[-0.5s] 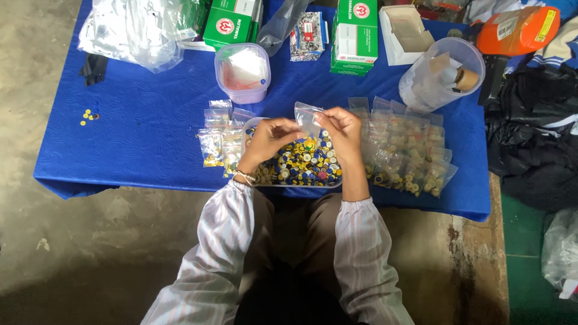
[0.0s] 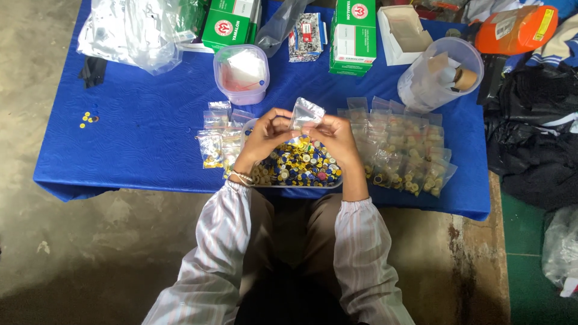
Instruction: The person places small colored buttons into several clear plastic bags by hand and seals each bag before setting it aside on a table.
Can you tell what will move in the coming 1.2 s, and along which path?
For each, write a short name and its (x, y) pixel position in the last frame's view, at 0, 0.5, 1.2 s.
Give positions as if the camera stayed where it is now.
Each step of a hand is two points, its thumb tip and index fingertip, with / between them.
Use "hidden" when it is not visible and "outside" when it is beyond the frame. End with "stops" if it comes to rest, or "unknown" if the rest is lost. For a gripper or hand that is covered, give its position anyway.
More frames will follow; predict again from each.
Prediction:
small clear plastic bag of buttons: (306, 117) (302, 110) (224, 137)
left hand: (298, 135)/(296, 116) (304, 135)/(299, 130) (224, 147)/(213, 138)
right hand: (305, 133)/(306, 127) (306, 128)/(306, 125) (309, 122)/(307, 116)

